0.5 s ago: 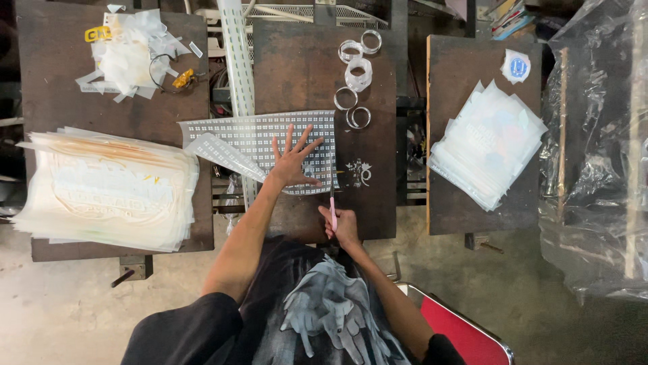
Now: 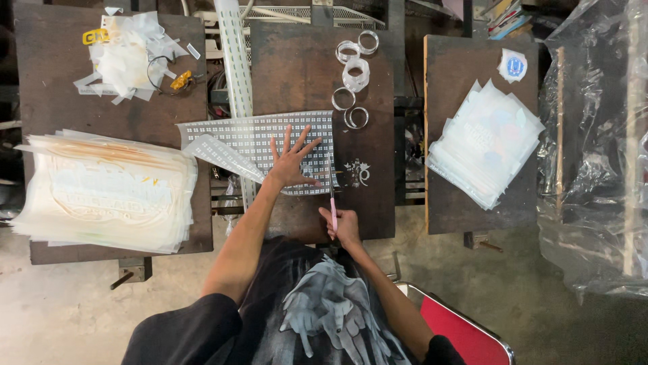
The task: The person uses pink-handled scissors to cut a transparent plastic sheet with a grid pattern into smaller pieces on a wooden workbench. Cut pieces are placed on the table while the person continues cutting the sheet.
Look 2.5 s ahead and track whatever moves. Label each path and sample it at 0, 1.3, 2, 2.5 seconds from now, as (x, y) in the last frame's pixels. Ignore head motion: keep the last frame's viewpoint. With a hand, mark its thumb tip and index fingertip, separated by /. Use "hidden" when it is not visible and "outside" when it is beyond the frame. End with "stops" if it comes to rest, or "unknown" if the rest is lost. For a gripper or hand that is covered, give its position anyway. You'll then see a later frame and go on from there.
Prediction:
right hand: (318, 209)/(327, 224) (316, 204)/(327, 219) (315, 200)/(323, 213) (314, 197)/(322, 212)

